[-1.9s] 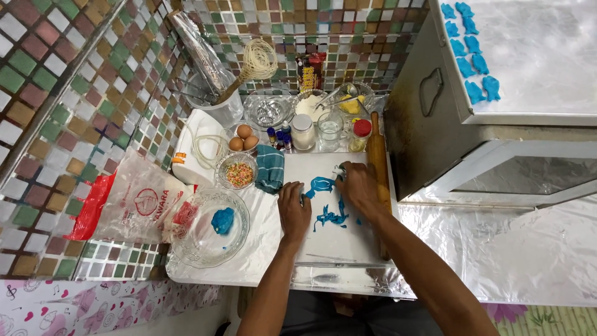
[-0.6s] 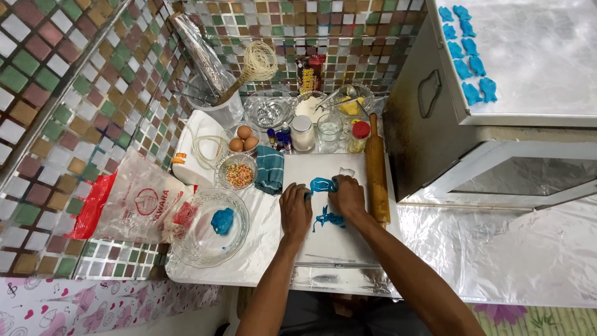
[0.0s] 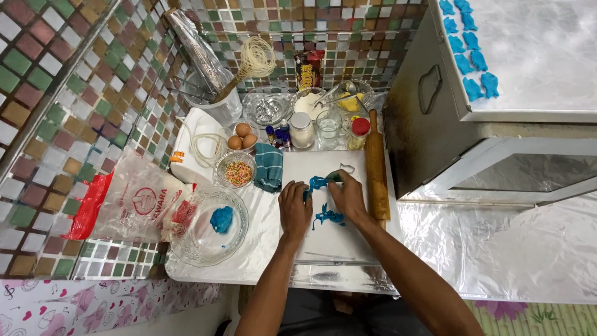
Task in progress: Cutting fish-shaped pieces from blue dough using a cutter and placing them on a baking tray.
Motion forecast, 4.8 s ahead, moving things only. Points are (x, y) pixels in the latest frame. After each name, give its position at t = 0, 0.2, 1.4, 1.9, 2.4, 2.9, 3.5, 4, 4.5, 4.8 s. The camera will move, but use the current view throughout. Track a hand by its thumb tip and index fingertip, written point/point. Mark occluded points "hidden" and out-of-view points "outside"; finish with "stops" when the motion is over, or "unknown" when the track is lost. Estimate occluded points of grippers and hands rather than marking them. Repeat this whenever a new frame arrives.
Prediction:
fish-shaped blue dough cutout: (320, 182) (320, 182) (320, 182) (320, 182) (318, 182) (318, 182) (325, 185) (353, 204) (362, 207) (356, 198)
left hand: (308, 196)/(308, 188) (309, 198)/(307, 180) (303, 208)/(307, 188) (295, 204)/(296, 185) (300, 205)/(302, 189) (301, 204)/(303, 190) (301, 203)/(300, 187) (342, 208)/(343, 187) (357, 213)/(351, 180) (358, 206)/(348, 175)
right hand: (330, 184)/(328, 178) (319, 201)/(314, 197) (335, 211)/(328, 201) (338, 188)/(335, 178) (322, 189)/(322, 179) (324, 186)/(323, 180) (325, 185)/(319, 176) (361, 210)/(345, 182) (379, 211)/(362, 180) (376, 202)/(366, 189)

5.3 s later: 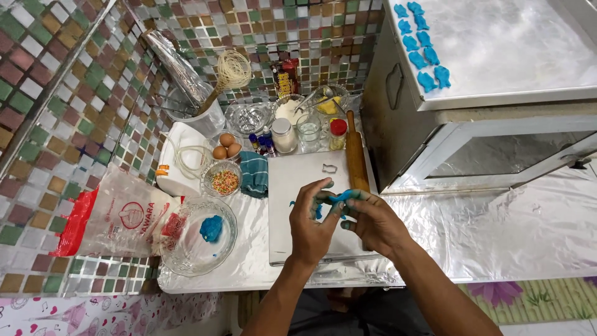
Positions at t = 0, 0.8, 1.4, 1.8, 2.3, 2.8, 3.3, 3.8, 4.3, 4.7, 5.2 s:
fish-shaped blue dough cutout: (342, 196) (390, 179) (466, 46) (466, 69) (462, 77) (461, 81) (459, 81) (461, 79) (464, 71) (463, 76) (458, 81)
left hand: (338, 204)/(327, 180) (318, 201)/(310, 182) (283, 203)/(280, 192) (284, 203)/(283, 192) stops
right hand: (349, 202)/(344, 196) (392, 185)/(399, 166) (466, 42)/(465, 37) (470, 59)/(460, 60) (465, 68)/(459, 69) (461, 71)/(455, 74) (455, 77)/(457, 73) (454, 79)/(454, 74) (465, 65)/(465, 63) (469, 69)/(463, 71) (458, 71)/(458, 73)

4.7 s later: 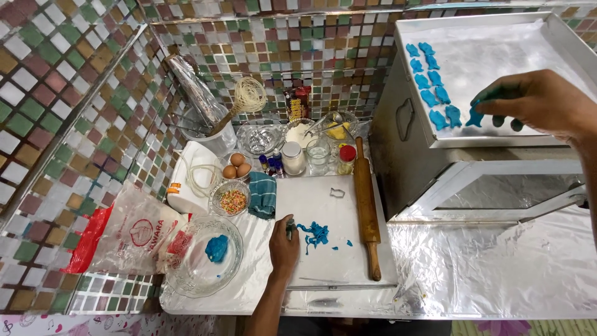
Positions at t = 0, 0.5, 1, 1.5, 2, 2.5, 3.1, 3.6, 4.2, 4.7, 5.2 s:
blue dough scraps: (316, 233) (316, 233) (316, 233) (316, 233) (316, 233) (316, 233) (316, 233) (316, 233) (309, 233) (334, 236) (333, 232)
left hand: (294, 228)/(292, 216) (294, 229)/(292, 216) (295, 229)/(293, 216) (295, 229)/(293, 216) (294, 229)/(293, 216) (294, 229)/(293, 216) (293, 228)/(292, 216) (291, 227)/(291, 216) (289, 228)/(290, 217) (291, 228)/(292, 217) (278, 226)/(276, 212)
right hand: (481, 109)/(475, 110) (469, 110)/(469, 111) (470, 111)/(467, 109) (465, 113)/(474, 110) (480, 106)/(478, 104) (482, 108)/(466, 108) (425, 171)/(417, 165) (320, 251)/(330, 222) (315, 241)/(307, 238) (336, 247)/(333, 230) (343, 247)/(333, 236)

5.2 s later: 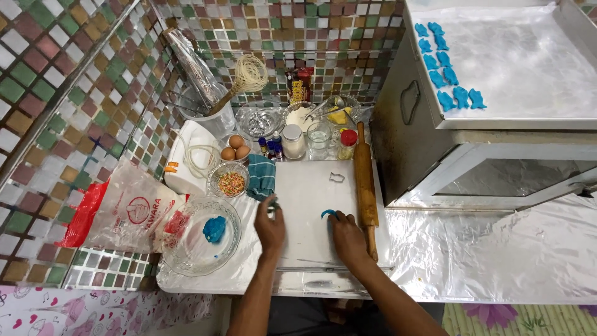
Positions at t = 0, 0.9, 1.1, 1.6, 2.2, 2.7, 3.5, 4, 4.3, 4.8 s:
large lump of blue dough: (215, 230) (217, 222) (228, 202) (314, 217) (322, 223) (325, 213) (338, 224) (335, 222) (337, 225) (344, 224)
left hand: (277, 208)/(276, 194) (217, 225)/(214, 218) (235, 206)/(231, 197) (319, 231)/(317, 211) (326, 221)/(323, 225) (317, 201)/(319, 203) (333, 203)/(337, 207) (325, 198)/(324, 211) (322, 195)/(322, 209) (331, 194)/(328, 206)
right hand: (341, 231)/(331, 220) (341, 228)/(332, 222) (342, 229)/(332, 222) (330, 232)/(325, 201) (330, 233)/(327, 220) (331, 224)/(330, 210) (328, 214)/(329, 215) (331, 224)/(329, 223) (334, 234)/(329, 229) (345, 232)/(339, 226)

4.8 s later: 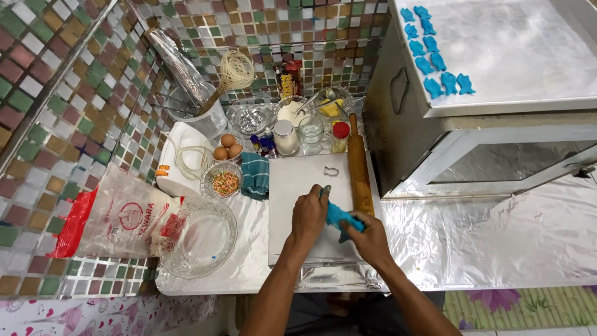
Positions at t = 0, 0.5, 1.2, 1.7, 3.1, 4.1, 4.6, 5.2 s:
large lump of blue dough: (340, 218) (334, 223) (344, 249) (332, 207) (326, 214) (322, 206) (309, 201) (320, 210)
small chunk of blue dough: hidden hidden (291, 195) (244, 193) (222, 238) stops
left hand: (326, 188)/(324, 201) (324, 195)/(323, 211) (285, 174)/(288, 192) (248, 194)/(247, 181) (217, 235)/(216, 231) (333, 221)/(318, 188) (317, 202)/(315, 194) (323, 199)/(325, 189)
right hand: (341, 226)/(334, 221) (329, 230)/(325, 212) (338, 252)/(337, 248) (334, 221)/(326, 200) (327, 229)/(323, 202) (326, 191)/(320, 204) (343, 225)/(339, 215) (336, 213)/(333, 207)

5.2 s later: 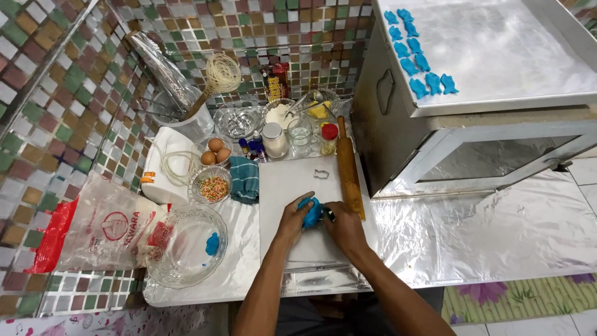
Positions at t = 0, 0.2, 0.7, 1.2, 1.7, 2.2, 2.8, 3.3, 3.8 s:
large lump of blue dough: (311, 212) (313, 208) (286, 201) (277, 203) (297, 212) (295, 213) (286, 207) (278, 198) (293, 198)
oil jar with red lid: (328, 138) (328, 138) (328, 138) (328, 138) (328, 138) (328, 138) (331, 133) (333, 165) (353, 198)
left hand: (314, 201)/(315, 191) (315, 196)/(319, 189) (296, 192)/(291, 189) (281, 191)/(278, 189) (295, 196)/(301, 207) (290, 197)/(297, 208) (280, 201)/(280, 189) (290, 202)/(258, 189) (301, 201)/(288, 185)
right hand: (326, 215)/(324, 209) (322, 214)/(316, 208) (323, 227)/(321, 205) (297, 225)/(305, 201) (313, 204)/(314, 188) (321, 143)/(339, 115) (322, 136)/(336, 119) (329, 168)/(333, 148) (349, 200)/(353, 181)

